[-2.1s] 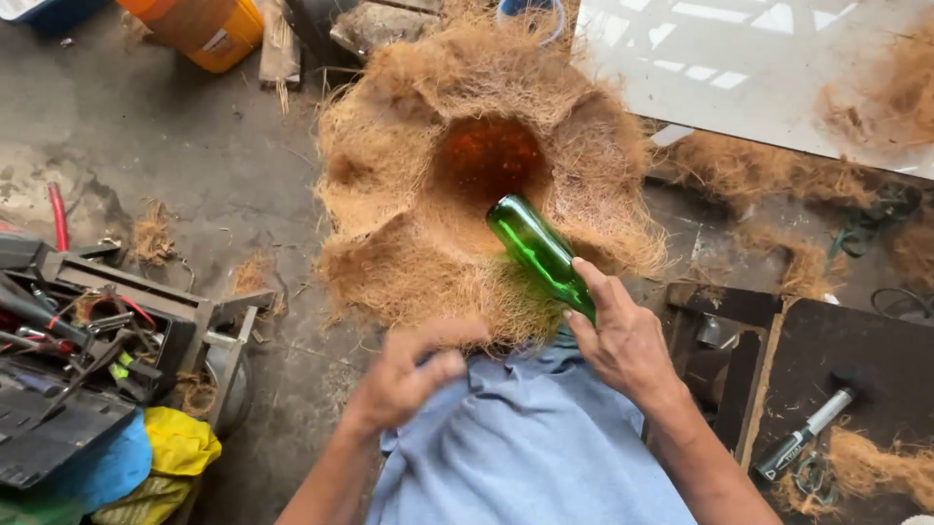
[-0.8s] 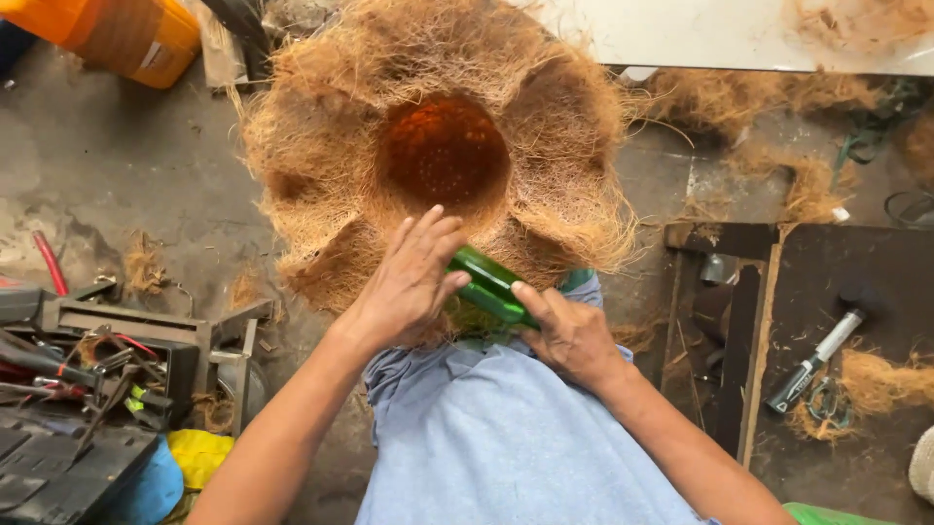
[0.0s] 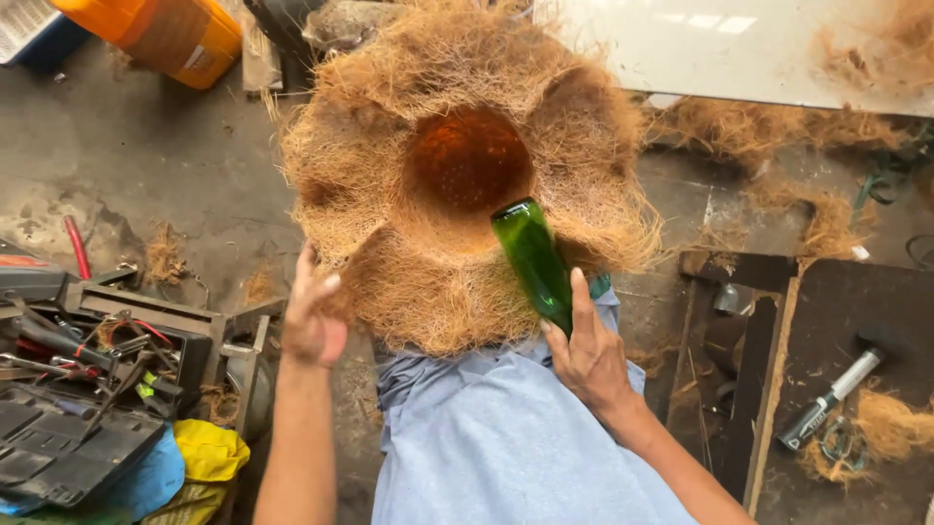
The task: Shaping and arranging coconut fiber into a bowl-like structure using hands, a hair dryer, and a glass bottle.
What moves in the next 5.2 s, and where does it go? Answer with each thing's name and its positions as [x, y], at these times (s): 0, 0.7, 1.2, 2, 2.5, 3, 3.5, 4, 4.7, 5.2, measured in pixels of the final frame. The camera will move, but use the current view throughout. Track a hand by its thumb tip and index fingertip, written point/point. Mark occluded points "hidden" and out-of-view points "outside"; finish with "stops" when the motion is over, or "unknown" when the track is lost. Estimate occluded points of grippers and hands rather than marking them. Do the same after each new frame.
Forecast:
green glass bottle: [536, 265] [541, 278] [554, 285] [574, 219] [572, 258] [674, 252] [654, 153] [570, 244] [611, 118] [541, 337]
flower-shaped coconut fiber bowl: [467, 178] [466, 177] [464, 187] [465, 187] [477, 190] [471, 194] [450, 195] [461, 200] [450, 189] [473, 186]
left hand: [328, 284]/[303, 241] [443, 341]/[426, 315] [447, 345]/[422, 318] [442, 348]/[439, 339] [463, 361]/[448, 384] [448, 305]/[464, 255] [480, 287]/[479, 254] [492, 279]/[491, 230] [529, 242]/[523, 236] [514, 309]/[519, 270]
right hand: [546, 324]/[574, 271] [568, 344]/[582, 293] [586, 318]/[606, 276] [618, 252]/[616, 220] [587, 316]/[625, 258] [606, 306]/[632, 284] [593, 226]/[621, 204] [602, 296]/[615, 237] [590, 192]/[619, 165] [566, 371]/[580, 332]

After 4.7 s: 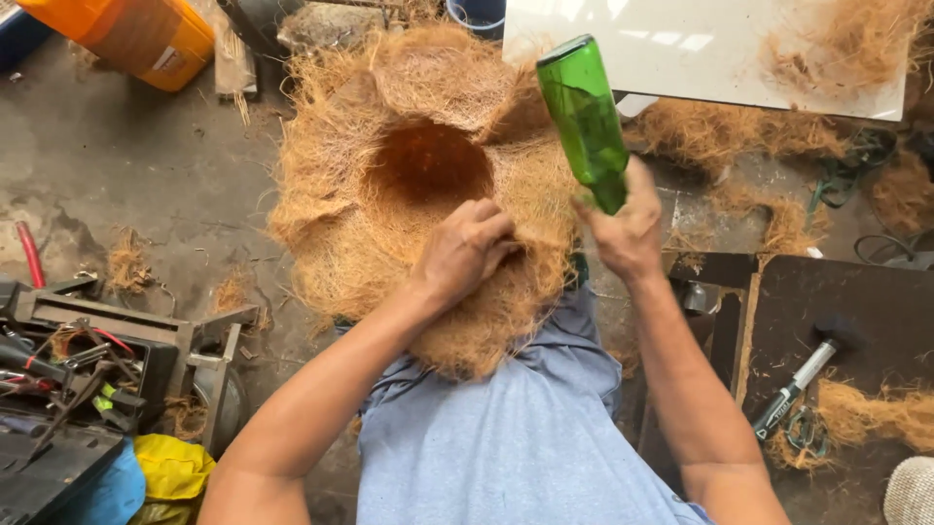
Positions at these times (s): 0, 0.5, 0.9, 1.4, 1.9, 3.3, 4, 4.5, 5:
green glass bottle: [585, 122] [521, 341] [557, 300] [553, 291] [550, 292] [633, 209] [557, 140] [545, 247] [543, 279]
flower-shaped coconut fiber bowl: [428, 194] [450, 191] [450, 191] [450, 191] [450, 191] [418, 204] [404, 220] [423, 196] [445, 180]
left hand: [507, 245]/[501, 240] [493, 316]/[497, 276] [546, 313]/[545, 245] [535, 326]/[535, 260] [532, 323]/[532, 256] [301, 269]/[266, 250] [367, 338]/[326, 327] [471, 322]/[474, 301] [521, 289]/[519, 284]
right hand: [567, 196]/[594, 169] [546, 374]/[559, 335] [572, 328]/[585, 296] [577, 319]/[590, 288] [573, 324]/[587, 289] [578, 272]/[589, 258] [557, 214]/[583, 186] [578, 299]/[591, 244] [570, 334]/[584, 280]

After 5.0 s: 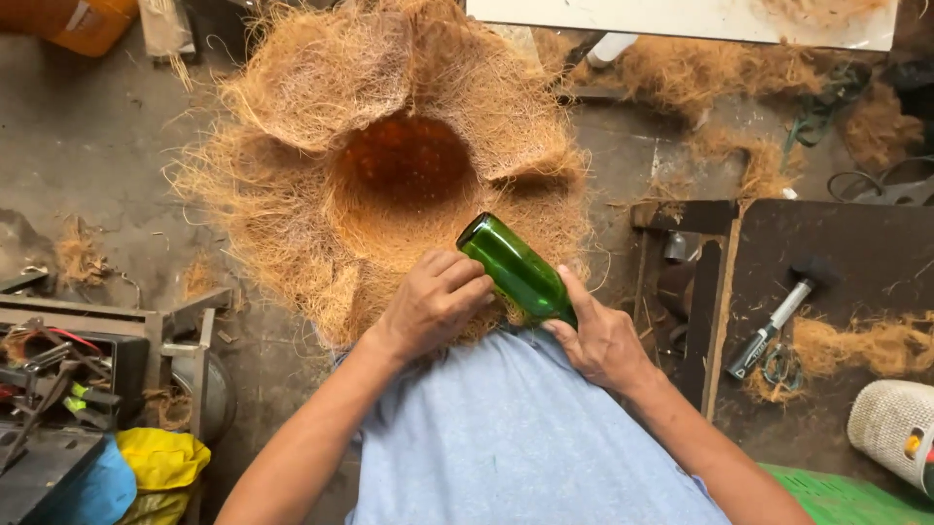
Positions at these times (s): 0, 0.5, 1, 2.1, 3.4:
green glass bottle: [518, 270] [504, 267] [585, 238] [591, 162] [534, 234]
flower-shaped coconut fiber bowl: [401, 179] [399, 178] [399, 187] [373, 218] [390, 195]
left hand: [495, 286]/[493, 280] [465, 276]/[447, 260] [491, 300]/[491, 280] [430, 315]/[406, 289] [436, 263]/[451, 237]
right hand: [550, 324]/[561, 267] [545, 317]/[551, 265] [607, 304]/[598, 272] [528, 248]/[558, 211] [575, 258]/[581, 229]

